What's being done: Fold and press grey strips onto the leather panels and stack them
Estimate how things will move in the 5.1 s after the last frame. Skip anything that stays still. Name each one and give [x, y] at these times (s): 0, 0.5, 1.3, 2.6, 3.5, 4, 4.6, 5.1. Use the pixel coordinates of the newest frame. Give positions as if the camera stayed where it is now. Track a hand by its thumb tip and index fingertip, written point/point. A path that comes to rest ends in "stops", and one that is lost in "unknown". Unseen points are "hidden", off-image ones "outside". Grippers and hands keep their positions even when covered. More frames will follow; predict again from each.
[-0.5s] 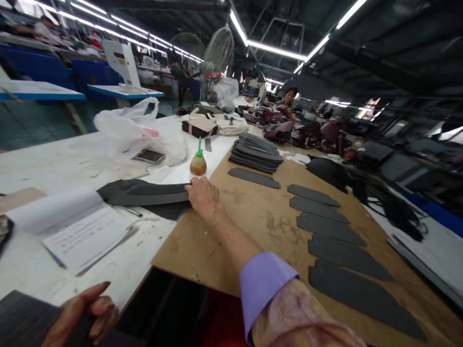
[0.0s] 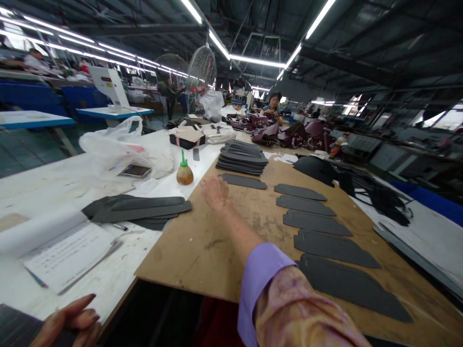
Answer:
glossy grey strip: hidden [87, 344] [237, 307] [302, 262] [233, 263] [230, 262] [238, 261] [239, 261]
grey notched leather panel: [244, 181] [240, 191] [240, 233] [242, 237] [241, 274] [241, 277] [248, 279] [240, 282]
right hand: [201, 189]/[206, 183] [238, 203]/[242, 199] [256, 240]/[249, 237] [303, 255]/[303, 251] [237, 257]/[233, 259] [236, 257]/[230, 256] [251, 258]/[250, 246] [270, 255]/[272, 251]

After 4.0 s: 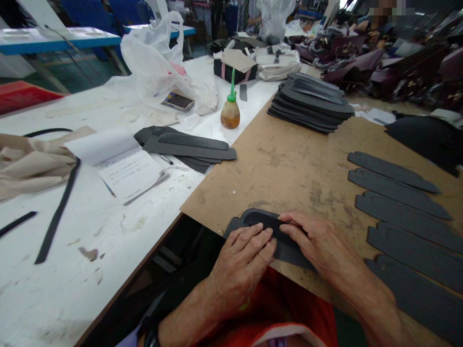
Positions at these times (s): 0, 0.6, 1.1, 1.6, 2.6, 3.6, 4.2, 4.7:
glossy grey strip: [276, 227] [301, 214] [360, 209] [373, 194] [379, 204] [401, 256] [386, 249] [397, 231]
grey notched leather panel: [275, 237] [287, 237] [294, 235] [294, 231] [297, 231] [310, 244] [304, 242] [311, 238]
left hand: [266, 259]/[277, 247] [267, 255]/[279, 242] [258, 252]/[277, 237] [259, 251]/[276, 237] [260, 252]/[277, 236] [263, 252]/[276, 239] [315, 310]/[298, 231] [273, 266]/[273, 219]
right hand: [285, 226]/[276, 220] [306, 234]/[304, 218] [332, 238]/[331, 232] [328, 236]/[331, 230] [326, 235]/[329, 228] [289, 278]/[302, 235] [291, 280]/[304, 236] [290, 276]/[311, 232]

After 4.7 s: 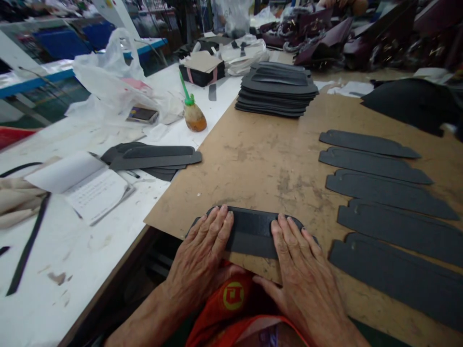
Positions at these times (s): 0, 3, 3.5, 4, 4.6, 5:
glossy grey strip: [253, 223] [163, 151] stops
grey notched leather panel: [253, 232] [165, 158] stops
glossy grey strip: hidden outside outside outside outside [451, 267]
left hand: [239, 264]/[233, 218] [332, 278]/[353, 261] [338, 287]/[350, 276] [332, 280]/[342, 274] [338, 284]/[343, 269] [320, 274]/[329, 270]
right hand: [255, 271]/[272, 223] outside unknown

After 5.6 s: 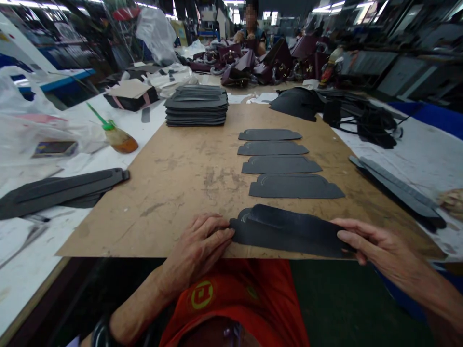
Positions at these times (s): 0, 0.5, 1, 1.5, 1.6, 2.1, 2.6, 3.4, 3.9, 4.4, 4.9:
glossy grey strip: [300, 227] [289, 226] [284, 223] [287, 220] [285, 220] [281, 218] [283, 221] [280, 220] [281, 218] [281, 217] [284, 221]
grey notched leather panel: [291, 237] [282, 230] [284, 233] [286, 230] [283, 229] [284, 224] [284, 228] [282, 226] [284, 225] [287, 223] [285, 228]
left hand: [226, 241]/[236, 235] [238, 250]/[250, 239] [240, 246]/[249, 224] [240, 246]/[249, 223] [238, 245]/[249, 225] [241, 248]/[257, 225] [245, 243]/[255, 222] [242, 245]/[254, 223] [247, 245]/[253, 223] [246, 244]/[252, 225] [239, 250]/[247, 236]
right hand: [338, 231]/[327, 223] [329, 229]/[320, 224] [320, 222]/[314, 223] [325, 221]/[323, 219] [325, 224]/[323, 217] [326, 227]/[325, 220] [325, 228]/[326, 221] [324, 227]/[324, 220] [328, 222]/[331, 221] [319, 242]/[315, 220] [276, 259]/[277, 226]

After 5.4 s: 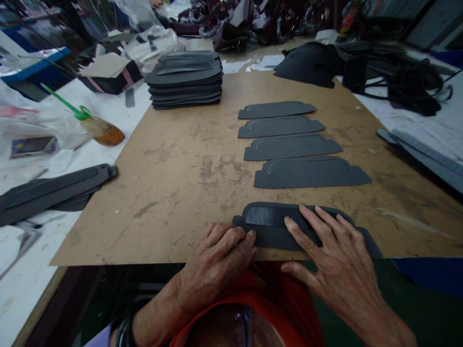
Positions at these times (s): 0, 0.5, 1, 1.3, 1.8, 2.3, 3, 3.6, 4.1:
glossy grey strip: [297, 218] [295, 218] [291, 216] [295, 215] [305, 225] [258, 218] [235, 218] [238, 216] [238, 214]
grey notched leather panel: [301, 228] [298, 228] [294, 227] [296, 225] [303, 235] [257, 228] [233, 228] [236, 226] [237, 225]
left hand: [247, 251]/[257, 238] [246, 247]/[256, 238] [244, 246]/[255, 234] [250, 250]/[258, 234] [247, 245]/[248, 231] [211, 219]/[211, 199] [184, 233]/[199, 217] [186, 233]/[202, 216] [189, 229]/[201, 218]
right hand: [285, 261]/[286, 222] [287, 254]/[285, 220] [293, 261]/[294, 218] [357, 225]/[352, 213] [364, 239]/[372, 241] [311, 229]/[309, 208] [289, 236]/[281, 221] [285, 229]/[278, 217] [287, 224]/[280, 217]

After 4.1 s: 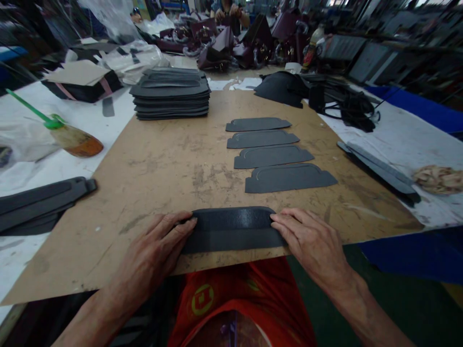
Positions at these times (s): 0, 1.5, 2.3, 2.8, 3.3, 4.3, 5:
left hand: [185, 239]/[197, 227] [186, 228]/[184, 224] [144, 229]/[167, 220] [235, 240]/[243, 220] [225, 245]/[250, 226] [226, 247]/[251, 227] [228, 249]/[247, 226]
right hand: [277, 224]/[271, 219] [271, 217]/[272, 210] [264, 215]/[263, 206] [271, 208]/[261, 204] [279, 222]/[268, 218] [279, 225]/[266, 218] [242, 266]/[246, 216]

